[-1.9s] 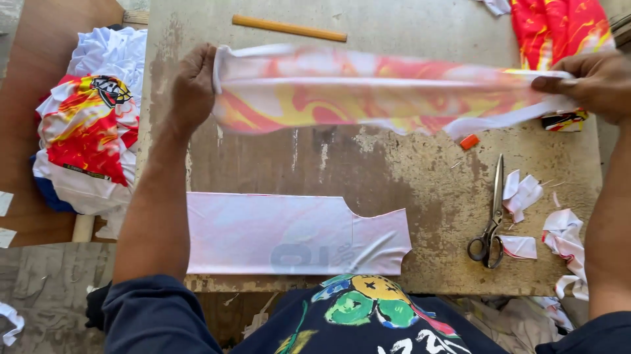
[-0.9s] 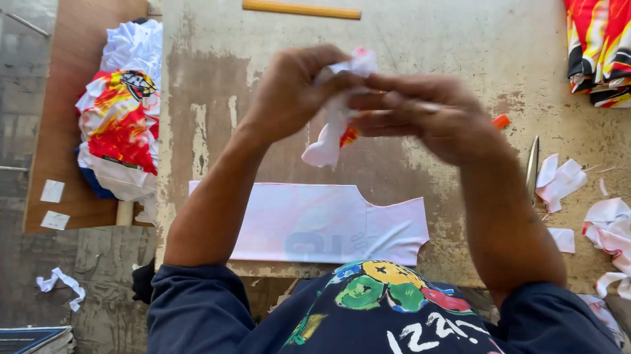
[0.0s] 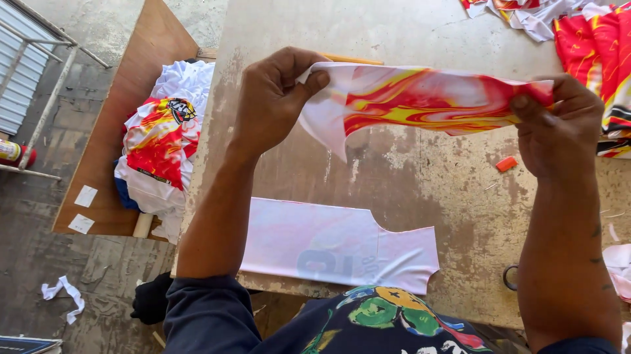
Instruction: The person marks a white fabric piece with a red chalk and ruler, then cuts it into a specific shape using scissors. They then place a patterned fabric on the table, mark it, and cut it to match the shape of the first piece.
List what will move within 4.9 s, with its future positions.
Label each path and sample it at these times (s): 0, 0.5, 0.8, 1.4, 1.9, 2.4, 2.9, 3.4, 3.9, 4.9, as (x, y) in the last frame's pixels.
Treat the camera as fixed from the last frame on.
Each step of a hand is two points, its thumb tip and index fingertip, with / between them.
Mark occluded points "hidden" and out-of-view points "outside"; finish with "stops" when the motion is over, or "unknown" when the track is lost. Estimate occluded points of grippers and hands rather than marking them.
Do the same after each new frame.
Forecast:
red and yellow marbled fabric piece: (419, 100) (425, 116) (426, 117) (379, 185) (372, 161) (376, 154) (373, 159) stops
yellow ruler: (347, 59) (347, 59) (347, 59) (347, 59) (367, 63) (388, 68) (410, 72) (438, 107) (435, 97) (434, 104)
left hand: (327, 75)/(326, 67) (326, 64)/(327, 61) (325, 74)/(333, 72) (326, 124)/(328, 124) (362, 148)/(355, 124) (374, 151)/(361, 125) (369, 142)/(365, 125) (404, 156)/(403, 136) (412, 154)/(404, 131) (400, 148)/(403, 133)
right hand: (514, 99)/(527, 88) (562, 86)/(583, 68) (573, 94)/(591, 92) (466, 135)/(464, 137) (411, 147)/(426, 124) (376, 72)/(370, 73) (460, 118)/(448, 110) (466, 152)/(467, 140) (463, 141)/(466, 128) (502, 173)/(521, 161)

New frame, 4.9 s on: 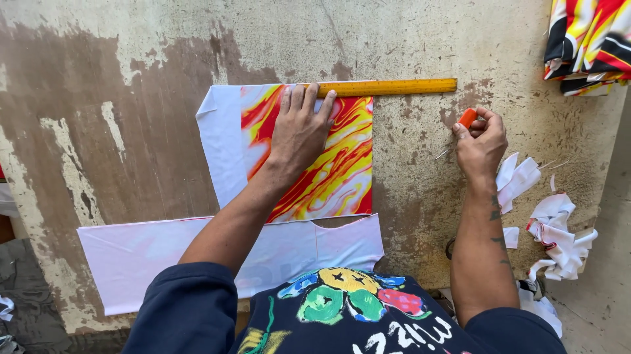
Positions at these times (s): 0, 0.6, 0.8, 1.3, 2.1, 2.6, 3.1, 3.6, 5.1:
red and yellow marbled fabric piece: (294, 154) (294, 154) (294, 154) (294, 154) (294, 154) (294, 154) (275, 131) (259, 111) (259, 111)
yellow ruler: (375, 88) (366, 88) (369, 90) (371, 90) (366, 85) (374, 102) (383, 121) (325, 150) (324, 146)
red tailor's chalk: (467, 118) (460, 114) (419, 101) (297, 92) (424, 89) (415, 119) (406, 147) (397, 175) (341, 130)
left hand: (330, 119)/(333, 94) (331, 110)/(330, 94) (320, 93)/(319, 93) (308, 95)/(307, 12) (311, 90)/(313, 6) unknown
right hand: (455, 126)/(479, 111) (451, 117)/(459, 113) (419, 109)/(425, 93) (310, 97)/(304, 93) (432, 89)/(427, 90) (411, 83)/(426, 100) (406, 129)/(415, 126) (397, 154)/(393, 155) (362, 133)/(350, 126)

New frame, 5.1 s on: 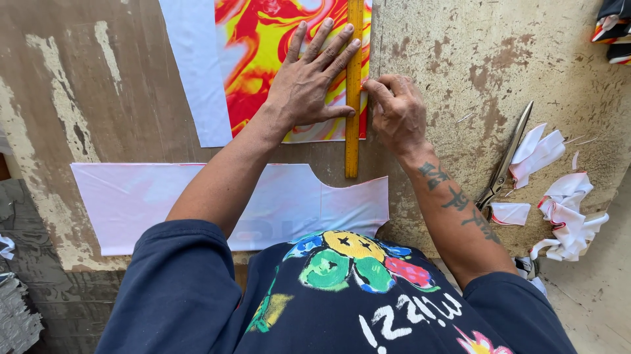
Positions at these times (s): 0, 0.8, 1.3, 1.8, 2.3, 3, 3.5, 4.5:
white cut shirt panel: (251, 205) (251, 205) (251, 205) (251, 205) (251, 205) (251, 205) (251, 205) (239, 190)
yellow ruler: (353, 88) (351, 79) (350, 78) (353, 79) (352, 80) (354, 79) (439, 98) (447, 107)
red tailor's chalk: (363, 85) (450, 140) (441, 130) (369, 89) hidden hidden (499, 142) (499, 142)
left hand: (358, 114)/(359, 42) (361, 116)/(363, 40) (361, 116)/(362, 41) (364, 114)/(365, 39) (362, 112)/(364, 39) (365, 113)/(365, 37) (403, 133)/(406, 96) (234, 152)/(224, 149)
right hand: (385, 91)/(373, 82) (456, 153)/(462, 143) (444, 140)/(448, 134) (376, 99)/(370, 93) (381, 101)/(369, 93) (447, 97)/(447, 95) (434, 155)/(446, 143) (373, 157)/(373, 157)

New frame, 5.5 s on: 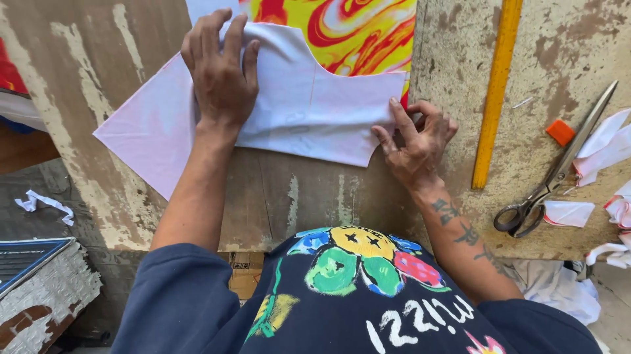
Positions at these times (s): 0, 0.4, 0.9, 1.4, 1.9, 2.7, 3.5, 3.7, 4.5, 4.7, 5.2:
white cut shirt panel: (264, 103) (264, 103) (249, 114) (248, 115) (247, 109) (250, 111) (245, 113) (237, 109) stops
red tailor's chalk: (560, 132) (560, 132) (560, 132) (560, 132) (560, 132) (560, 132) (560, 132) (552, 125) (550, 105) (396, 38) (316, 26)
left hand: (254, 43)/(246, 23) (252, 31)/(246, 34) (313, 121)/(294, 63) (308, 126)/(287, 67) (328, 118)/(314, 59) (291, 59)/(289, 41) (330, 123)/(307, 64) (320, 109)/(304, 73) (320, 105)/(297, 57) (322, 105)/(297, 52) (302, 87)/(290, 45)
right hand: (375, 126)/(392, 102) (364, 138)/(387, 105) (366, 140)/(390, 107) (373, 134)/(397, 104) (385, 135)/(404, 103) (375, 131)/(390, 107) (403, 135)/(431, 101) (536, 123)/(561, 101) (556, 92)/(560, 86) (386, 46)/(394, 31) (304, 30)/(313, 36)

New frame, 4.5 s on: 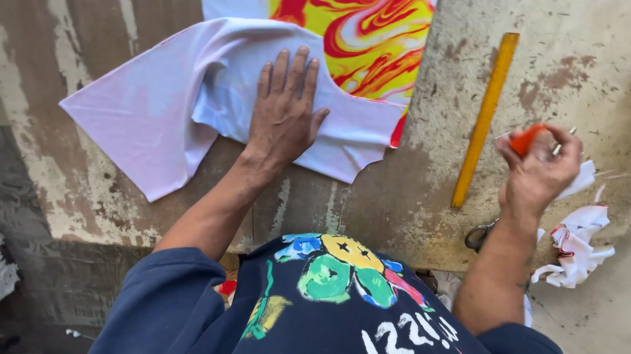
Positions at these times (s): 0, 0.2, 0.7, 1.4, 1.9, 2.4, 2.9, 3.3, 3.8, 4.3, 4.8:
yellow ruler: (485, 118) (485, 118) (485, 118) (485, 118) (485, 118) (485, 118) (482, 110) (354, 63) (297, 20) stops
red tailor's chalk: (527, 140) (407, 56) (315, 26) (337, 62) (413, 109) (419, 106) (466, 190) (408, 166) (313, 126) (334, 53) outside
left hand: (327, 109)/(315, 58) (329, 110)/(316, 53) (312, 89)/(309, 46) (334, 106)/(308, 50) (336, 109)/(313, 52) (377, 142)/(368, 104) (304, 74)/(309, 46) (286, 47)/(300, 27) (296, 36)/outside (290, 42)/outside (286, 42)/outside
right hand: (539, 130)/(541, 125) (409, 64)/(417, 51) (325, 33)/(333, 41) (346, 69)/(346, 55) (418, 112)/(413, 106) (436, 112)/(426, 108) (457, 169)/(474, 174) (340, 89)/(347, 100) (357, 123)/(326, 121) (334, 70)/(345, 68) (311, 8)/(318, 20)

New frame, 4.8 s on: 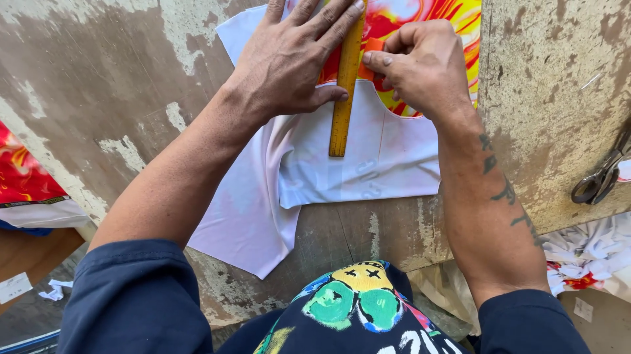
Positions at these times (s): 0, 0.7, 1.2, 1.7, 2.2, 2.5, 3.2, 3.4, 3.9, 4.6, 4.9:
red and yellow marbled fabric piece: (373, 34) (373, 34) (373, 34) (373, 34) (412, 93) (475, 123) (481, 177) (476, 174) stops
white cut shirt panel: (301, 159) (301, 159) (301, 159) (301, 159) (294, 210) (250, 235) (378, 306) stops
yellow ruler: (347, 69) (336, 17) outside outside outside outside hidden hidden hidden hidden hidden
red tailor's chalk: (371, 57) (371, 24) outside hidden hidden hidden (515, 216) (477, 221) (463, 218) (486, 193) (469, 209)
left hand: (346, 96)/(359, 0) (349, 34)/outside outside (333, 5)/outside (281, 241)/(273, 177) (322, 212)/(311, 180) (453, 252)/(454, 241) (455, 248)/(462, 238) (454, 248)/(460, 241) (461, 246)/(460, 242) (461, 233)/(459, 229)
right hand: (364, 55)/(378, 66) outside (380, 3)/outside unknown

